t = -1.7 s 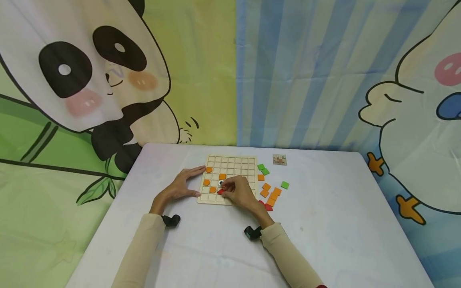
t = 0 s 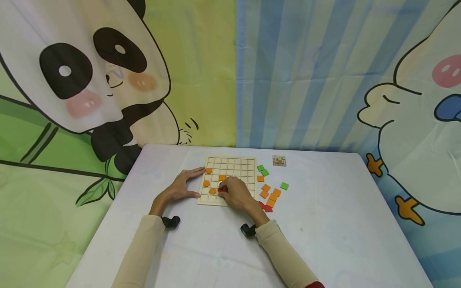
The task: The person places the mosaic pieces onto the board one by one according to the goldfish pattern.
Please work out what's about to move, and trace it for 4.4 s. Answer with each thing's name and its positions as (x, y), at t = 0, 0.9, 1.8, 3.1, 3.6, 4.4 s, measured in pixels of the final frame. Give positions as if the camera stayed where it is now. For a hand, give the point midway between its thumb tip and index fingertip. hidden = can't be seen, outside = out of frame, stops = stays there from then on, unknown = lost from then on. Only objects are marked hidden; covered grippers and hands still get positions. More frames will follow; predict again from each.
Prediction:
red quarter-circle tile: (268, 209) (268, 209) (268, 209) (269, 199) (244, 178) (224, 171)
right hand: (216, 193) (220, 191) (266, 174) (265, 204) (240, 180) (222, 170)

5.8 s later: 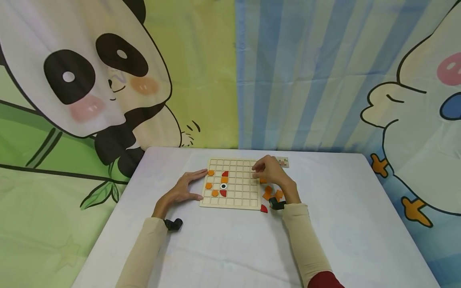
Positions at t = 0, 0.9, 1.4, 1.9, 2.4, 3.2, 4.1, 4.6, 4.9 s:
orange square tile: (279, 193) (280, 195) (263, 186) (232, 193) stops
orange square tile: (269, 190) (269, 190) (269, 190) (269, 190) (269, 190) (269, 190) (271, 186) (237, 182) (231, 187)
right hand: (251, 173) (280, 196) (260, 190) (230, 196) (227, 196) (268, 190) (268, 187) (236, 186) (229, 188)

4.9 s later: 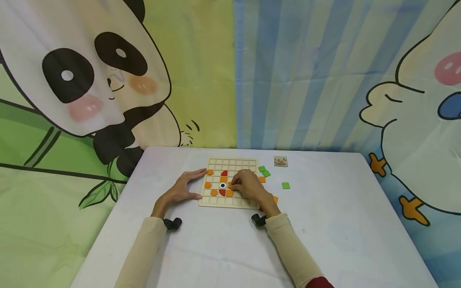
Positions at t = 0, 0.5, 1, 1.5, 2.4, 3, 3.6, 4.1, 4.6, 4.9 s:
orange square tile: (262, 180) (262, 180) (263, 180) (263, 180) (232, 180) stops
orange square tile: (266, 195) (266, 195) (266, 195) (266, 195) (266, 195) (266, 195) (266, 195) (264, 191) (240, 193) (238, 193)
right hand: (228, 187) (227, 188) (251, 176) (261, 181) (229, 182) (227, 179) (258, 188) (262, 193) (238, 194) (236, 195)

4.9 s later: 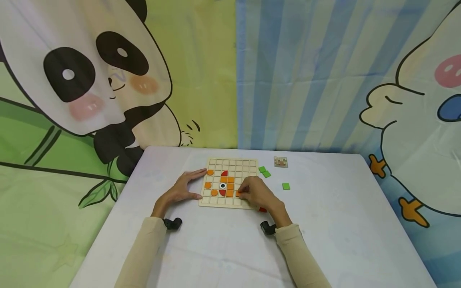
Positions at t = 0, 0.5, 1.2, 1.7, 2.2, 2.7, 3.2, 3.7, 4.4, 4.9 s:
orange square tile: (274, 201) (274, 201) (274, 201) (274, 201) (271, 193) (246, 185) (239, 186) stops
right hand: (237, 196) (235, 198) (267, 199) (275, 201) (270, 195) (245, 188) (238, 188) (235, 189) (267, 206) (271, 205)

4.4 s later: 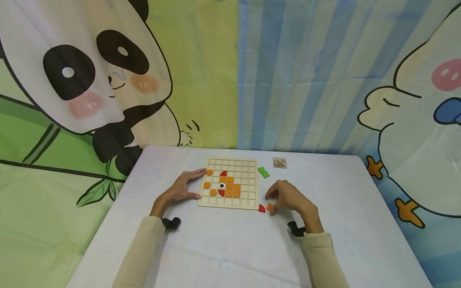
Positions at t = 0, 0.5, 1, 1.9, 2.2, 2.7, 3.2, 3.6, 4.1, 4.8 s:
red quarter-circle tile: (261, 208) (261, 208) (261, 208) (261, 208) (261, 208) (261, 208) (261, 208) (264, 204) (251, 192) (245, 194)
orange square tile: (270, 207) (272, 203) (265, 189) (241, 181) stops
right hand: (266, 206) (270, 205) (263, 192) (239, 182) (236, 183) (243, 182) (260, 209) (259, 208) (245, 194) (240, 198)

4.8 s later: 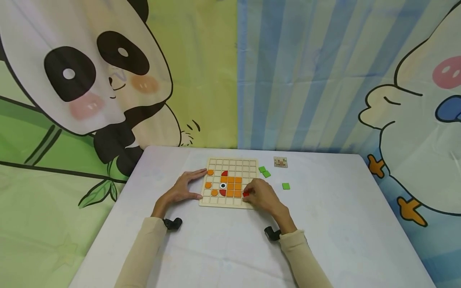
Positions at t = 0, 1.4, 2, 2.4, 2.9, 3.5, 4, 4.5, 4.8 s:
green square tile: (286, 186) (286, 186) (286, 187) (285, 187) (269, 184) (254, 174) stops
right hand: (241, 198) (243, 194) (274, 183) (286, 188) (268, 186) (254, 175) (252, 175) (265, 170) (264, 174)

